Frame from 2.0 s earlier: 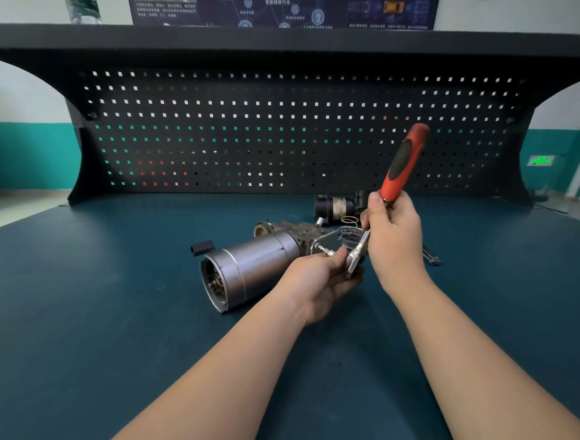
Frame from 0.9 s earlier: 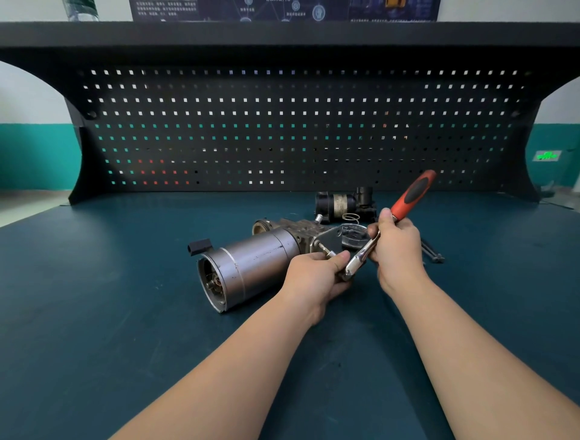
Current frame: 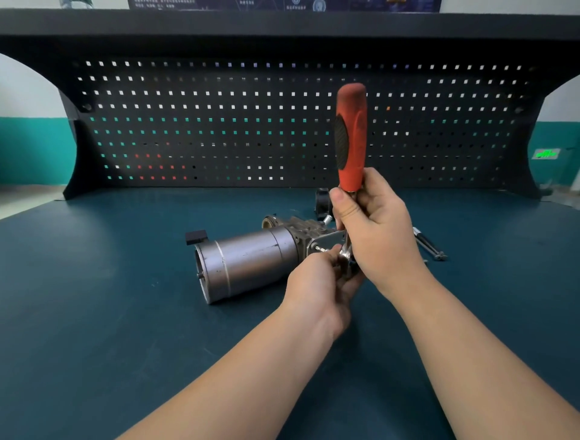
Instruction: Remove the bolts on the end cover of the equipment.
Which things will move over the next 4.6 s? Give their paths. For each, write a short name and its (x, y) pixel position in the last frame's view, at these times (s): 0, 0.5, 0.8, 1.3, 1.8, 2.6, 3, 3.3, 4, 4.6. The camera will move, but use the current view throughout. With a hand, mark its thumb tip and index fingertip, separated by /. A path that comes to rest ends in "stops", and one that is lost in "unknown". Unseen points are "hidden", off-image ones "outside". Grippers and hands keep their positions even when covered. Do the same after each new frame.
red-handled ratchet wrench: (350, 181) (349, 193) (389, 214) (392, 221) (354, 176) (390, 194) (331, 195) (388, 220) (383, 223) (382, 223)
right hand: (333, 188)/(334, 193) (329, 196)/(338, 199) (378, 205)/(374, 213) (385, 209)/(380, 217) (340, 174)/(341, 183) (379, 188)/(375, 199) (319, 199)/(321, 194) (382, 207)/(377, 216) (375, 207)/(372, 217) (374, 209)/(370, 216)

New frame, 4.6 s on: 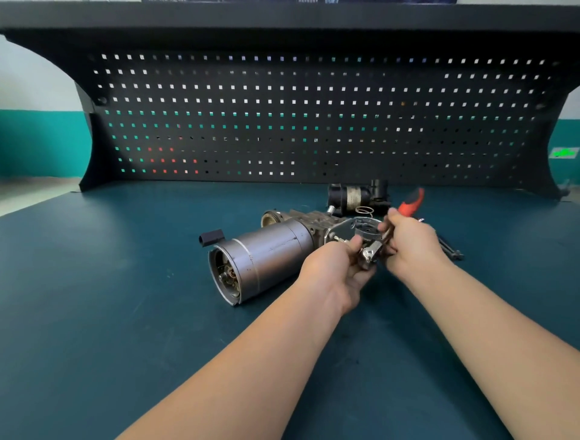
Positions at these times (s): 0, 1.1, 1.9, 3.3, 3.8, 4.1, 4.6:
red-handled ratchet wrench: (398, 220) (400, 222) (406, 186) (408, 188) (397, 177) (365, 188) (406, 220)
right hand: (390, 205)/(386, 213) (393, 210)/(391, 218) (394, 177)/(389, 189) (398, 183)/(393, 197) (380, 175)/(375, 183) (348, 198)/(347, 190) (398, 207)/(390, 214)

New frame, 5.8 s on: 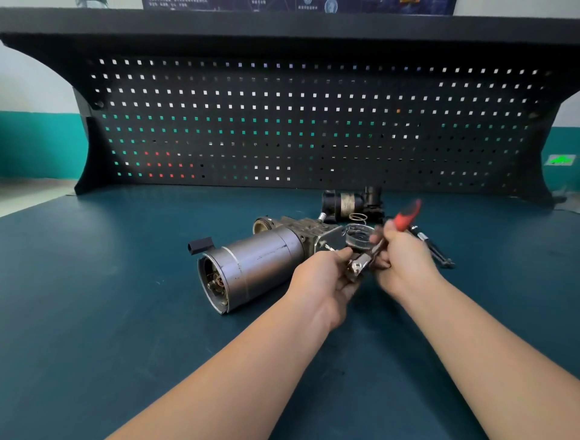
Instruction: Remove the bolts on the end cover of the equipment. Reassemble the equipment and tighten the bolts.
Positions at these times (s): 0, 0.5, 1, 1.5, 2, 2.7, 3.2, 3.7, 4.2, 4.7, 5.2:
red-handled ratchet wrench: (391, 231) (394, 233) (394, 197) (395, 218) (456, 218) (465, 227) (435, 243) (428, 265) (432, 271) stops
silver compressor motor assembly: (271, 258) (271, 258) (271, 258) (271, 258) (271, 258) (271, 258) (280, 255) (280, 257) (277, 261) (271, 263) (243, 250)
left hand: (355, 256)/(358, 252) (356, 256)/(359, 253) (353, 254)/(359, 252) (331, 237)/(342, 243) (376, 232)/(378, 256) (369, 238)/(363, 227) (293, 278)/(273, 220) (280, 289)/(273, 224) (266, 291)/(270, 229) (258, 297)/(266, 239) (232, 286)/(247, 236)
right hand: (386, 222)/(377, 228) (392, 218)/(384, 227) (386, 190)/(377, 201) (387, 209)/(378, 215) (448, 206)/(436, 209) (461, 218)/(461, 215) (419, 245)/(420, 241) (418, 247)/(420, 269) (282, 266)/(319, 227) (281, 241)/(311, 225) (271, 252)/(297, 189)

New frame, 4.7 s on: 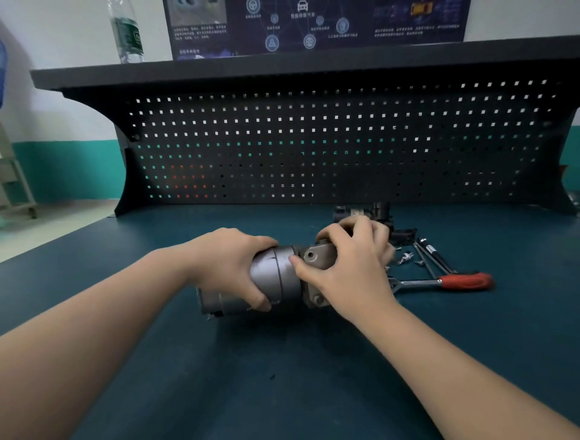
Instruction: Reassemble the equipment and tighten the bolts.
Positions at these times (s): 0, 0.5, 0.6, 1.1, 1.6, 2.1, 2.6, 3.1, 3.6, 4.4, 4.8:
silver compressor motor assembly: (283, 277) (259, 266) (255, 264) (259, 277) (259, 280) (254, 281) (258, 282) (239, 285) (236, 259) (306, 245) (327, 251)
left hand: (271, 307)/(279, 256) (250, 297)/(262, 254) (244, 297)/(260, 254) (244, 311)/(253, 235) (290, 317)/(267, 247) (277, 321)/(264, 235) (205, 265)/(215, 269) (228, 232)/(187, 247) (219, 220)/(175, 220) (338, 220)/(340, 141) (366, 247)/(344, 165)
right hand: (290, 258)/(317, 243) (281, 268)/(304, 212) (276, 277)/(306, 205) (271, 313)/(285, 221) (263, 323)/(276, 232) (258, 318)/(271, 247) (263, 315)/(280, 246) (242, 337)/(269, 261) (246, 313)/(275, 242) (376, 179)/(345, 182) (382, 193)/(366, 201)

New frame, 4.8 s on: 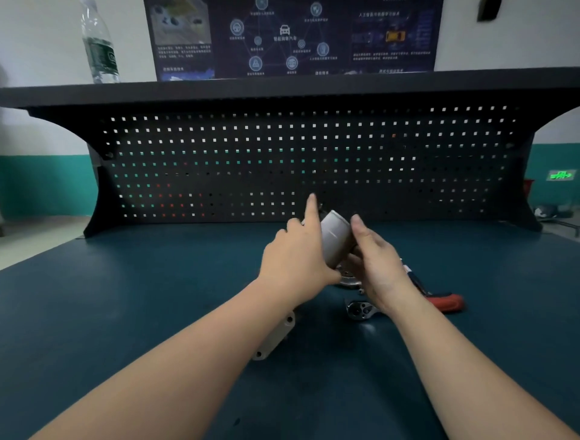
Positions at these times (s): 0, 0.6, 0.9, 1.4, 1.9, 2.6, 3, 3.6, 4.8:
red-handled ratchet wrench: (424, 305) (404, 306) (409, 284) (354, 274) (350, 306) (353, 305) (351, 307) (335, 262) (350, 249)
silver compressor motor assembly: (301, 277) (237, 297) (263, 292) (274, 290) (271, 300) stops
left hand: (338, 273)/(314, 190) (280, 306)/(296, 249) (310, 305)/(319, 247) (328, 298)/(339, 287) (295, 309)/(312, 317) (297, 305)/(315, 313) (296, 305)/(312, 314) (293, 297)/(298, 302) (340, 302)/(341, 309)
right hand: (351, 219)/(339, 225) (368, 319)/(376, 310) (370, 277)/(372, 272) (316, 282)/(310, 267) (309, 335)/(304, 324) (311, 328)/(307, 321) (309, 330)/(310, 326) (293, 297)/(362, 188) (319, 251)/(331, 245)

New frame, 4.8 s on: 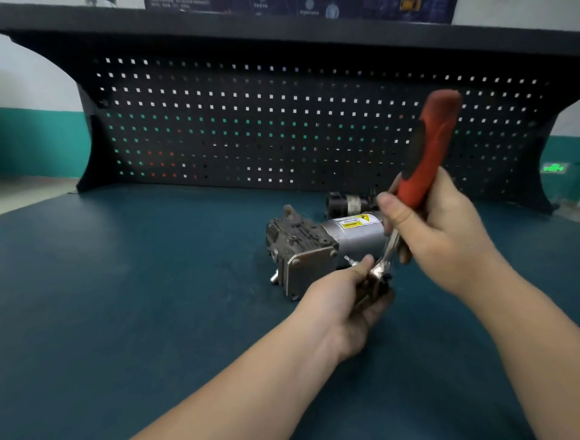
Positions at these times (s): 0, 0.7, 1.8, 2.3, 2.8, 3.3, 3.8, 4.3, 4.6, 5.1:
red-handled ratchet wrench: (408, 200) (409, 204) (404, 255) (406, 246) (403, 210) (395, 211) (414, 206) (410, 238) (400, 206) (385, 215)
left hand: (379, 262)/(383, 268) (367, 263)/(368, 268) (362, 260)/(363, 267) (359, 263)/(363, 267) (361, 265)/(366, 269) (365, 258)/(368, 262) (365, 256)/(366, 262) (362, 261)/(366, 269) (363, 260)/(365, 261) (363, 262)/(372, 260)
right hand: (383, 196)/(394, 192) (385, 194)/(400, 198) (398, 238)/(398, 246) (398, 233)/(400, 241) (378, 202)/(384, 216) (373, 206)/(381, 216) (395, 193)/(398, 211) (397, 221)/(399, 232) (380, 197)/(385, 214) (364, 212)/(374, 221)

